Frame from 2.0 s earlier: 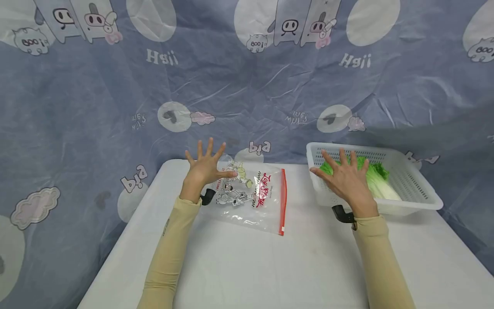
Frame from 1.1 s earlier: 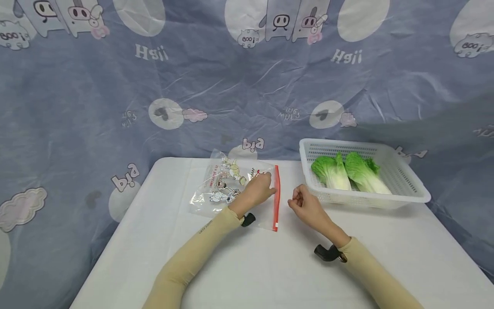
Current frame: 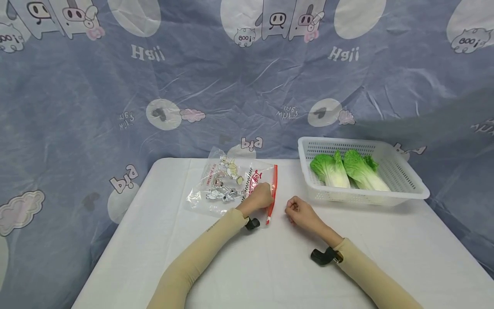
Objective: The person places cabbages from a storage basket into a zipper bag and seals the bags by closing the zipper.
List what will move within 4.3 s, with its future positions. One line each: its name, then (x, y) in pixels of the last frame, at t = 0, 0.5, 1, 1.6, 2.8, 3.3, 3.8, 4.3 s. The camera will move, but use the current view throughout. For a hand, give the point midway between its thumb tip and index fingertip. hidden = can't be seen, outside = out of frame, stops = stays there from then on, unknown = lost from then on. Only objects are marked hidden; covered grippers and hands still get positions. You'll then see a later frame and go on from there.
clear zipper bag with red seal: (233, 185) (231, 181) (211, 179) stops
napa cabbage: (332, 171) (332, 171) (332, 171) (332, 171) (332, 171) (328, 170) (325, 170) (324, 161)
left hand: (275, 199) (267, 187) (243, 157) (236, 155) (254, 167) stops
right hand: (293, 210) (277, 197) (263, 186) (259, 189) (334, 172) (341, 174) (341, 175) (339, 166)

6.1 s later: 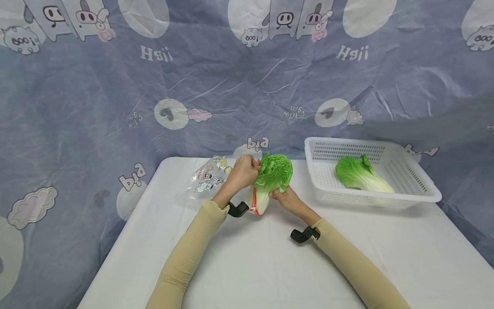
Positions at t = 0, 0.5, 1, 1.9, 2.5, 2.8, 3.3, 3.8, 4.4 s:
clear zipper bag with red seal: (216, 181) (214, 179) (212, 184) (236, 197) (245, 200) (245, 201) (250, 201) (251, 199) (259, 183)
napa cabbage: (270, 181) (271, 178) (260, 189) (253, 190) (256, 197) (257, 200) (259, 201) (261, 200) (272, 186)
left hand: (263, 169) (256, 173) (256, 171) (265, 169) (273, 172) (274, 173) (273, 172) (268, 174) (258, 196)
right hand: (274, 187) (272, 184) (266, 193) (262, 187) (265, 193) (265, 199) (286, 190) (290, 176) (304, 167)

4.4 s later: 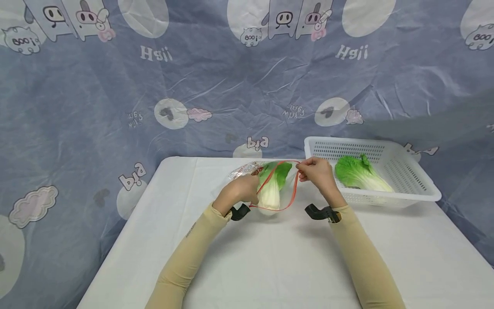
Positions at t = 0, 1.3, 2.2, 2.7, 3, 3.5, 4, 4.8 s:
clear zipper bag with red seal: (259, 182) (270, 164) (257, 168) (257, 169) (258, 168) (257, 180) (254, 176) (241, 180)
napa cabbage: (271, 185) (271, 166) (258, 176) (257, 178) (260, 180) (259, 187) (254, 184) (229, 185)
left hand: (258, 195) (256, 148) (237, 140) (238, 141) (236, 141) (246, 160) (243, 146) (255, 155)
right hand: (304, 166) (304, 142) (300, 146) (299, 159) (302, 156) (293, 155) (286, 150) (285, 154)

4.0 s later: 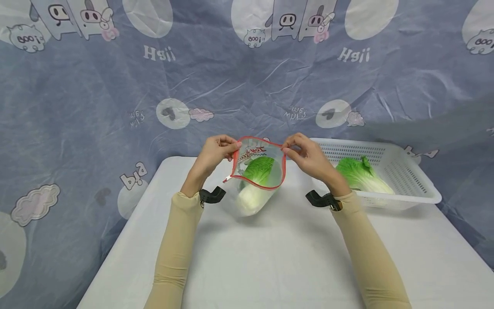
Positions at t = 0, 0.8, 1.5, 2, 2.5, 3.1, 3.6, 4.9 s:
clear zipper bag with red seal: (257, 176) (243, 180) (244, 187) (242, 187) (242, 186) (242, 186) (241, 187) (243, 190)
napa cabbage: (257, 185) (231, 185) (234, 190) stops
napa cabbage: (364, 176) (364, 176) (364, 176) (361, 176) (366, 164) (331, 143) (277, 173) (263, 189)
left hand: (246, 146) (257, 155) (268, 174) (268, 168) (267, 165) (266, 162) (266, 162) (268, 168)
right hand: (289, 151) (287, 155) (371, 175) (376, 182) (375, 168) (335, 146) (279, 178) (267, 193)

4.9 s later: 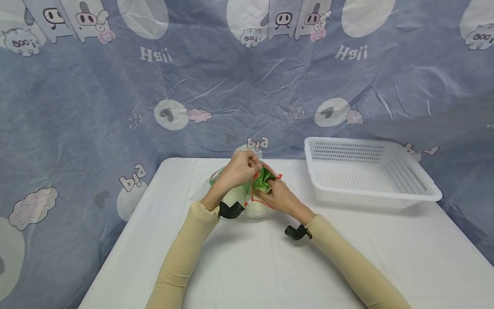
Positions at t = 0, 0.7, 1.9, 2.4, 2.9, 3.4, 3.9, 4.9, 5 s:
clear zipper bag with red seal: (241, 191) (243, 190) (274, 185) (279, 178) (277, 171) (264, 172) (260, 178) (258, 177) (256, 176)
napa cabbage: (232, 195) (232, 195) (266, 209) (269, 201) (270, 192) (254, 191) (244, 196) (249, 200) (247, 200)
napa cabbage: (259, 189) (258, 189) (276, 178) (283, 173) (284, 168) (270, 170) (269, 175) (265, 179) (262, 177)
left hand: (266, 167) (262, 164) (262, 167) (257, 181) (256, 157) (246, 141) (266, 150) (251, 141) (243, 138)
right hand: (266, 193) (285, 183) (305, 161) (314, 156) (320, 154) (311, 163) (295, 155) (281, 163) (284, 164)

